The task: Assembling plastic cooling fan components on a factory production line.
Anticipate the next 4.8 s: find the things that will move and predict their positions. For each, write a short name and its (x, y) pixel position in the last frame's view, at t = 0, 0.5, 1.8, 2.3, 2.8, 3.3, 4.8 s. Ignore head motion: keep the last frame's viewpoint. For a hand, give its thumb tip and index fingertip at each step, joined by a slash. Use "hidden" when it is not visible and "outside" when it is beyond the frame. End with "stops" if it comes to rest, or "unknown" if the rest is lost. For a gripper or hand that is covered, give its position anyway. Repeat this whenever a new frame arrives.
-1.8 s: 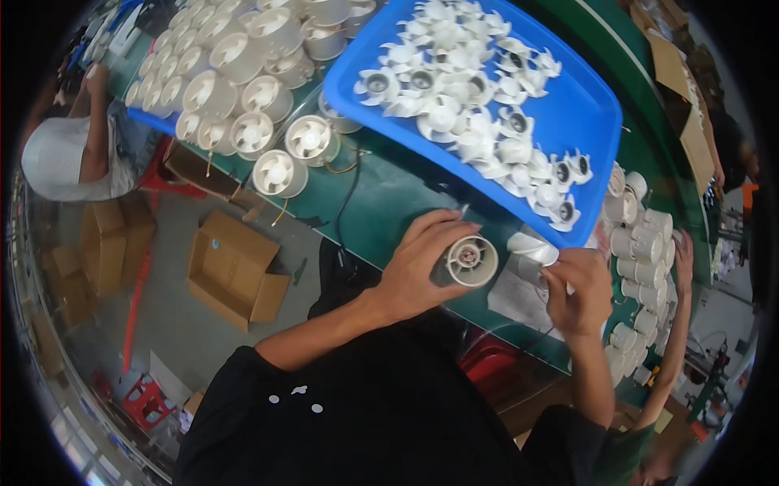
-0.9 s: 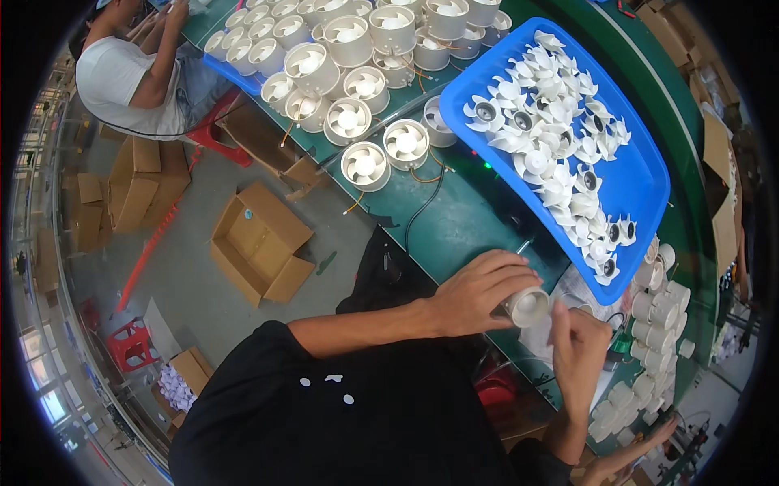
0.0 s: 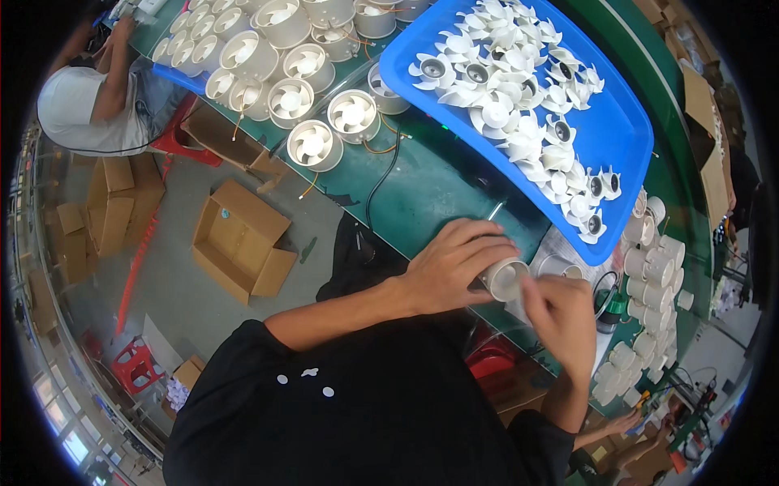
white cylindrical fan housing: (559, 271) (559, 271) (559, 271) (539, 291) (501, 261) (506, 267) (506, 272)
white fan impeller: (611, 183) (611, 183) (611, 183) (611, 183) (610, 162) hidden (500, 272)
left hand: (491, 287)/(515, 247) (483, 293)/(503, 240) (469, 288)/(487, 263) (512, 299)/(541, 264) (485, 277)/(501, 235) (489, 284)/(505, 239) (483, 282)/(511, 246)
right hand: (527, 290)/(542, 311) (522, 292)/(521, 287) (595, 306)/(589, 307) (617, 217)/(620, 202) (599, 188)/(599, 179) (590, 228)/(595, 213) (514, 273)/(514, 275)

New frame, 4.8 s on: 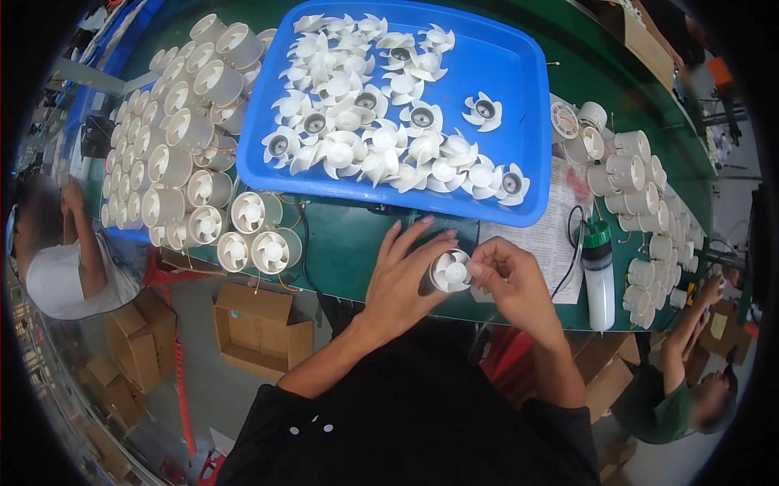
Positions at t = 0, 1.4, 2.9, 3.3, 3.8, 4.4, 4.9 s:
left hand: (448, 284)/(451, 241) (449, 281)/(449, 232) (436, 278)/(442, 258) (412, 259)/(414, 249) (409, 256)/(413, 248) (405, 258)/(409, 250) (454, 314)/(422, 239)
right hand: (467, 265)/(470, 265) (473, 279)/(495, 290) (617, 153)/(632, 127) (654, 278)/(664, 271) (634, 302)/(654, 289) (640, 289)/(644, 275) (525, 298)/(519, 272)

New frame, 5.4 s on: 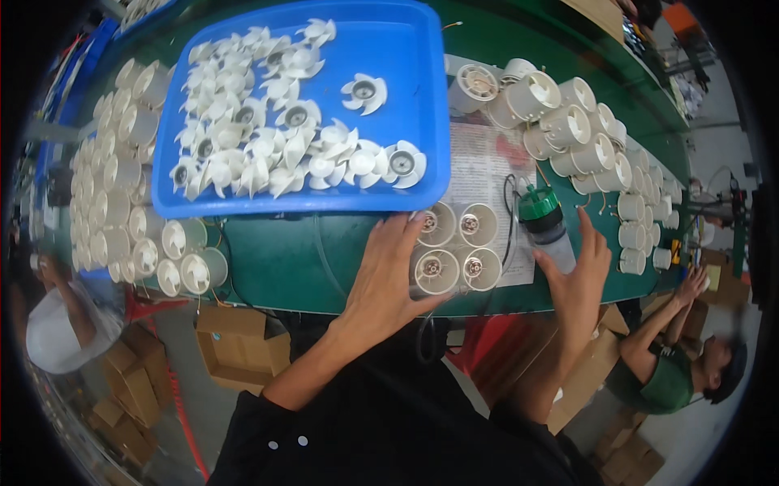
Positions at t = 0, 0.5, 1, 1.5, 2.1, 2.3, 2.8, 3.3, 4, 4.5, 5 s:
green-capped dispenser bottle: (549, 233) (648, 277) (557, 273) (553, 271) (550, 270) (549, 270) (562, 216) (553, 213) (545, 215) (602, 231) (588, 228)
left hand: (441, 293)/(415, 210) (440, 292)/(426, 241) (445, 294)/(432, 248) stops
right hand: (540, 249)/(572, 210) (683, 308)/(688, 229) (638, 332)/(638, 196) (639, 335)/(635, 199) (635, 329)/(632, 196) (634, 327)/(633, 189) (672, 262)/(618, 175) (650, 240)/(620, 143) (657, 241)/(602, 153) (688, 272)/(652, 197) (672, 266)/(656, 174)

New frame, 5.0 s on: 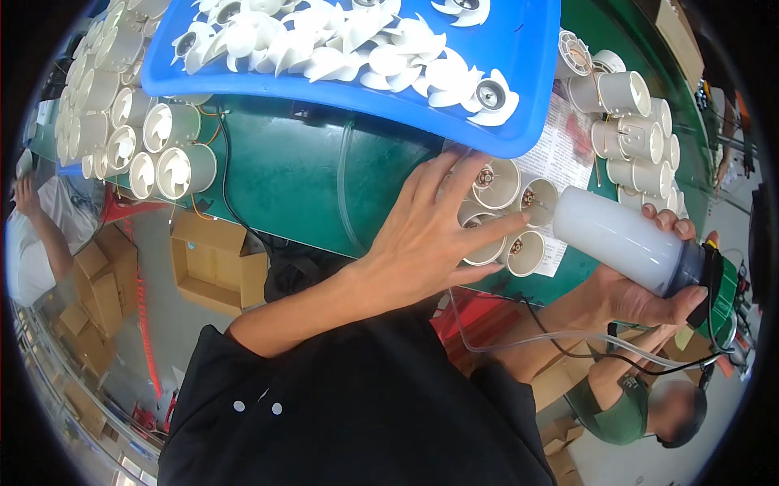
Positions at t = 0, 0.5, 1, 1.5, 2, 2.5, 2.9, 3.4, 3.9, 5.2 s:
white fan impeller: (464, 6) (464, 6) (464, 6) (464, 6) (464, 6) (464, 6) (464, 6) (464, 6) outside (412, 218)
white cylindrical fan housing: (481, 241) (481, 241) (481, 241) (481, 241) (481, 241) (481, 241) (472, 240) (390, 226) (384, 214) (413, 216)
green-capped dispenser bottle: (639, 249) (635, 246) (624, 306) (622, 299) (622, 302) (637, 343) (592, 241) (593, 259) (594, 296) (594, 296)
left hand: (486, 261)/(521, 219) (486, 264)/(521, 218) (493, 268)/(522, 219) (497, 269)/(521, 219) (497, 269)/(519, 220) (471, 270)/(482, 213) (445, 262)/(462, 207) (404, 249)/(392, 182) (395, 233)/(383, 172) (408, 238)/(410, 174)
right hand: (695, 322)/(709, 230) (695, 317)/(686, 224) (669, 380)/(696, 283) (666, 378)/(694, 275) (667, 380)/(695, 273) (668, 401)/(698, 324) (579, 241)/(620, 232) (559, 122)/(569, 90) (484, 29)/(485, 25) (430, 246)/(425, 205)

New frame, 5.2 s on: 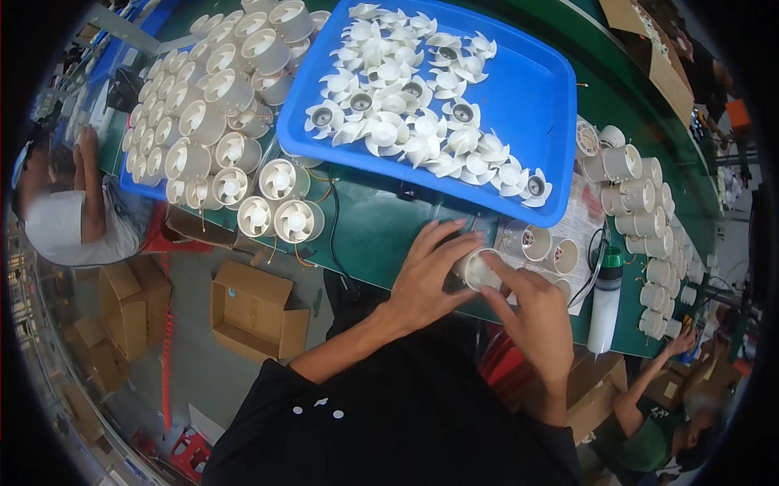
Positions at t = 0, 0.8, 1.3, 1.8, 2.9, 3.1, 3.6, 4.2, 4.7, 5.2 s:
white fan impeller: (482, 270) (443, 286) (104, 177) hidden hidden hidden hidden hidden hidden hidden
white cylindrical fan housing: (480, 270) (439, 291) (108, 181) (128, 161) hidden hidden hidden hidden hidden hidden
white cylindrical fan housing: (531, 242) hidden hidden hidden (473, 249) (469, 246) (470, 247) (472, 251) (478, 262) (479, 262)
white fan impeller: hidden hidden hidden hidden hidden (484, 55) (515, 99) (498, 259) (478, 263) (479, 263)
left hand: (472, 288)/(478, 239) (444, 304)/(440, 277) (118, 169)/(104, 182) (120, 159)/(118, 151) (475, 264)/(468, 218) (475, 262)/(466, 214) (472, 267)/(463, 218) (467, 275)/(466, 224) (465, 282)/(476, 236) (467, 282)/(479, 234)
right hand: (493, 290)/(491, 260) (535, 275)/(533, 297) (513, 277)/(510, 295) (527, 289)/(519, 306) (504, 79)/(500, 54) (487, 75)/(488, 57) (536, 131)/(532, 117) (518, 262)/(523, 257) (495, 264)/(502, 259) (488, 272)/(493, 260)

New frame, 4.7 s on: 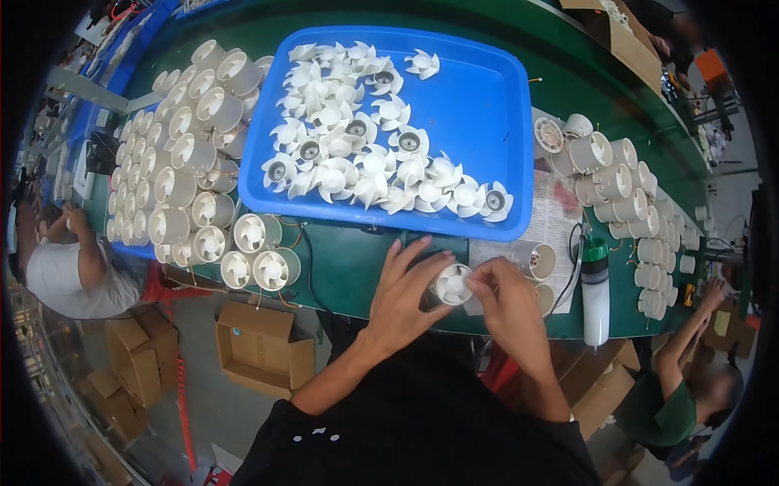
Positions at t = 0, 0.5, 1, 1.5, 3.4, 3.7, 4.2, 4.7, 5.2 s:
white cylindrical fan housing: (452, 284) (454, 284) (459, 289) (454, 278) (149, 88) (174, 85) hidden hidden hidden
white cylindrical fan housing: (542, 298) (542, 298) (542, 298) (542, 298) (542, 298) (542, 298) (542, 298) (542, 298) (524, 293)
white fan impeller: (454, 284) (455, 284) (461, 289) (455, 278) (147, 83) hidden hidden hidden hidden
left hand: (446, 302)/(449, 257) (448, 302)/(451, 255) (454, 306)/(455, 261) (454, 301)/(451, 256) (166, 81)/(145, 80) (187, 85)/(168, 77) (153, 77)/(148, 72) (428, 312)/(434, 291) (467, 316)/(473, 290)
right hand: (470, 282)/(478, 276) (464, 293)/(467, 280) (473, 294)/(477, 286) (499, 283)/(508, 298) (468, 272)/(483, 279) (468, 271)/(486, 281) (462, 284)/(479, 291) (522, 310)/(547, 293) (504, 310)/(544, 282)

